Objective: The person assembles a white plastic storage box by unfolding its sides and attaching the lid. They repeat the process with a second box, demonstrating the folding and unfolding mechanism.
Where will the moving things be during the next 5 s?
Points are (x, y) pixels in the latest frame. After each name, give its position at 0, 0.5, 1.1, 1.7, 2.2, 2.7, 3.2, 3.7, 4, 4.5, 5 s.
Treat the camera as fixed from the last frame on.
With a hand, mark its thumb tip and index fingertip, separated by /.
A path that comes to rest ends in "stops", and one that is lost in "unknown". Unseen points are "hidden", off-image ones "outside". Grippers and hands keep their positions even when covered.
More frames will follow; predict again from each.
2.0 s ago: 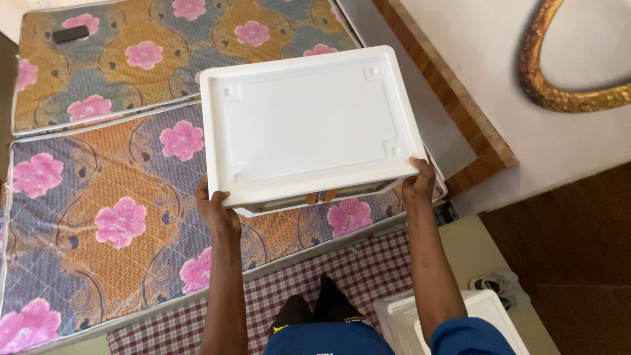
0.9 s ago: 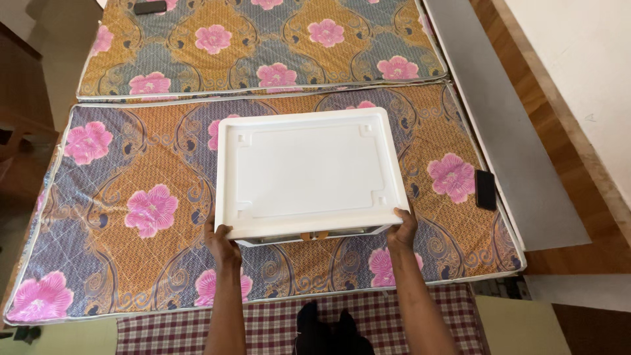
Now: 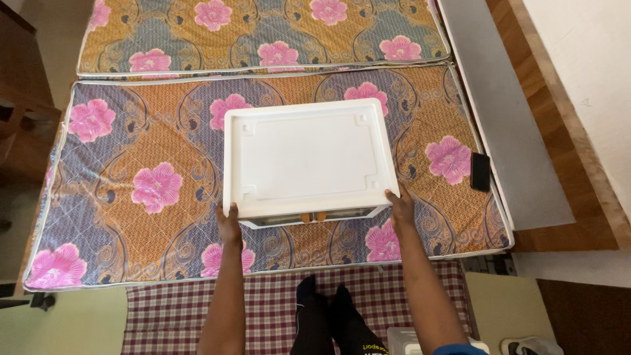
white plastic storage box body: (310, 189) (312, 190) (321, 195) (313, 196) (312, 192) stops
white plastic box lid: (309, 157) (312, 157) (321, 163) (309, 162) (308, 157) (309, 157) (311, 157) (315, 154) (311, 153) (304, 156) (302, 156)
left hand: (233, 204)/(224, 200) (237, 208)/(222, 204) (247, 211)/(242, 210) (236, 211)/(230, 211) (234, 210)/(227, 211) (231, 208)/(224, 207) (231, 209)/(226, 205) (236, 206)/(239, 204) (233, 200)/(233, 199) (228, 197)/(219, 189) (230, 202)/(222, 193)
right hand: (387, 192)/(392, 179) (388, 195)/(392, 185) (398, 205)/(398, 194) (393, 204)/(396, 196) (390, 196)/(394, 193) (386, 198)/(396, 197) (375, 200)/(370, 206) (377, 190)/(374, 201) (377, 187)/(374, 197) (389, 177)/(391, 174) (388, 180)/(391, 175)

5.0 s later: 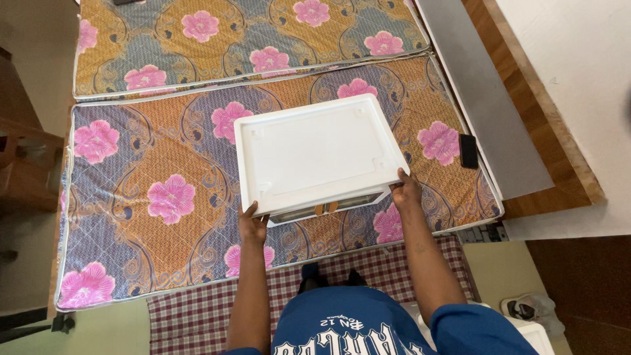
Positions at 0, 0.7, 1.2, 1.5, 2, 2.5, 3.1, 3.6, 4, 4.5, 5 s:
white plastic box lid: (319, 154) (321, 159) (325, 151) (327, 153) (333, 145) (379, 102) (432, 68) (438, 82) (428, 101) (416, 113) (408, 124)
left hand: (256, 205)/(245, 197) (246, 176)/(247, 187) (266, 176)/(255, 172) (267, 180)/(256, 175) (265, 178)/(257, 164) (263, 123)/(277, 110) (361, 93)/(357, 84) (392, 94)/(391, 87) (400, 114)/(384, 99) (403, 123)/(388, 121) (415, 126)/(407, 123)
right hand: (401, 167)/(403, 162) (393, 152)/(401, 158) (395, 145)/(408, 149) (397, 149)/(409, 154) (414, 151)/(416, 153) (473, 142)/(469, 144) (501, 132)/(499, 128) (468, 151)/(467, 147) (445, 160)/(446, 157) (424, 158)/(426, 159) (410, 165)/(411, 165)

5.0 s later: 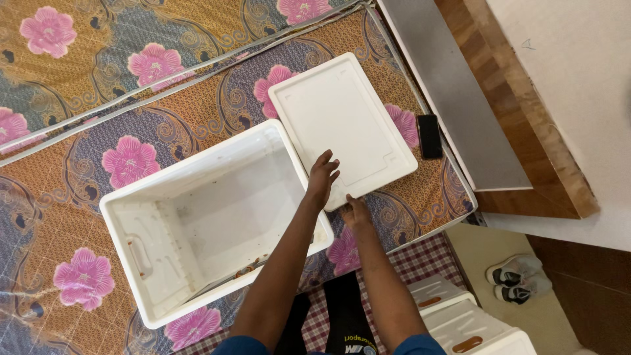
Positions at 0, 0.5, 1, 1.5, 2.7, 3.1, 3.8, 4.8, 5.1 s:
white plastic storage box body: (220, 224) (220, 224) (232, 227) (226, 230) (223, 232) (226, 232) (227, 234) (194, 244) (196, 243)
white rectangular rim frame: (216, 221) (216, 221) (230, 222) (225, 221) (222, 222) (225, 224) (226, 224) (190, 232) (193, 231)
left hand: (336, 162)/(329, 152) (327, 178)/(324, 161) (221, 230)/(211, 209) (151, 300)/(124, 281) (144, 300)/(127, 291) (141, 302)/(128, 293) (143, 301)/(132, 292) (100, 321)/(88, 314) (102, 319)/(85, 310)
right hand: (348, 193)/(350, 189) (344, 194)/(341, 188) (326, 216)/(334, 205) (319, 232)/(322, 218) (318, 243)/(320, 232) (318, 242)/(324, 231) (317, 243)/(323, 231) (282, 252)/(286, 240) (283, 254)/(287, 238)

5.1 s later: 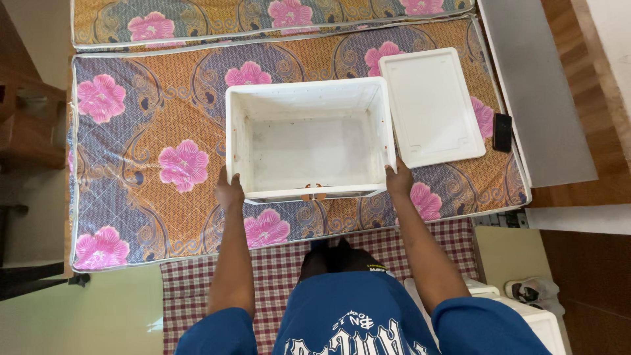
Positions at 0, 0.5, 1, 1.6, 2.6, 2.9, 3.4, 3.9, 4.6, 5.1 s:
white plastic storage box body: (310, 147) (308, 147) (308, 150) (296, 147) stops
white rectangular rim frame: (310, 137) (307, 139) (308, 141) (296, 139) stops
left hand: (237, 176)/(227, 165) (236, 180)/(224, 168) (237, 179)/(226, 169) (222, 175)/(211, 165) (219, 171)/(210, 160) (218, 170)/(207, 161) (218, 172)/(209, 168) stops
right hand: (387, 167)/(393, 156) (385, 167)/(392, 159) (383, 169)/(393, 160) (370, 171)/(377, 164) (373, 169)/(379, 160) stops

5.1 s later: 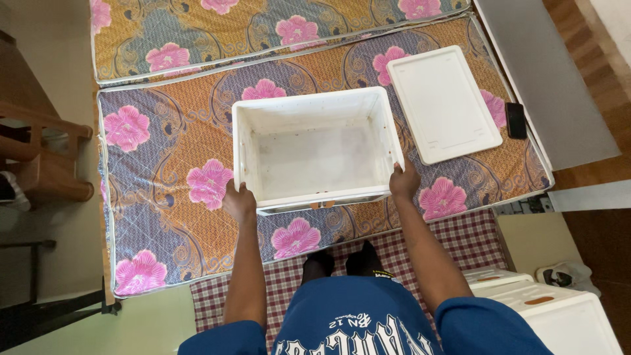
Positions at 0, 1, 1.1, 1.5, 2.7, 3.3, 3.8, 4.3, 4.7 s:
white rectangular rim frame: (317, 147) (316, 146) (316, 147) (316, 146) (317, 139) (316, 144) (319, 136) (327, 134) (350, 132)
left hand: (244, 184)/(235, 179) (245, 185)/(233, 177) (245, 186)/(234, 178) (246, 185)/(235, 178) (245, 188)/(237, 181) (245, 188)/(238, 184) (242, 173)/(232, 167) (247, 168)/(238, 162) (263, 159)/(256, 147)
right hand: (396, 164)/(399, 155) (397, 166)/(402, 158) (397, 166)/(402, 159) (398, 164)/(402, 157) (399, 163)/(406, 161) (394, 164)/(402, 168) (401, 161)/(407, 167) (410, 163)/(414, 169) (429, 170)/(429, 170)

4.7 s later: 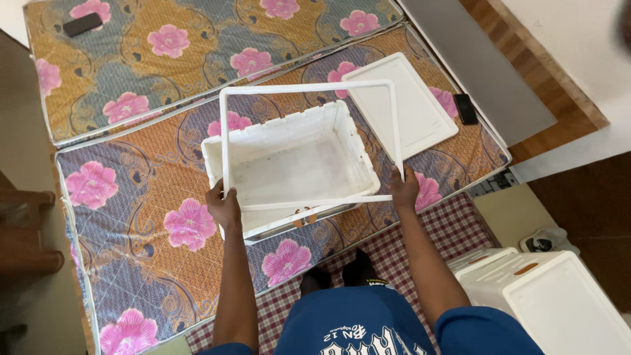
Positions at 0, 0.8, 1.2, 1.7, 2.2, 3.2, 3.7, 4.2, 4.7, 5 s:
white rectangular rim frame: (313, 146) (413, 96) (455, 57) (468, 39) (444, 41) (412, 69) (409, 71) (408, 73) (416, 66) (416, 66)
left hand: (233, 190)/(223, 179) (300, 112)/(300, 97) (342, 67)/(342, 52) (374, 32)/(364, 29) (380, 61)/(375, 57) (371, 103)/(360, 95) (369, 105)/(361, 99) (368, 108)/(361, 103) (376, 91)/(373, 95) (390, 75)/(390, 78)
right hand: (394, 167)/(394, 167) (484, 162)/(481, 159) (495, 146)/(497, 142) (484, 137)/(486, 136) (448, 129)/(449, 129) (417, 136)/(418, 135) (413, 136)/(413, 138) (413, 139)/(413, 140) (426, 130)/(419, 134) (440, 107)/(427, 111)

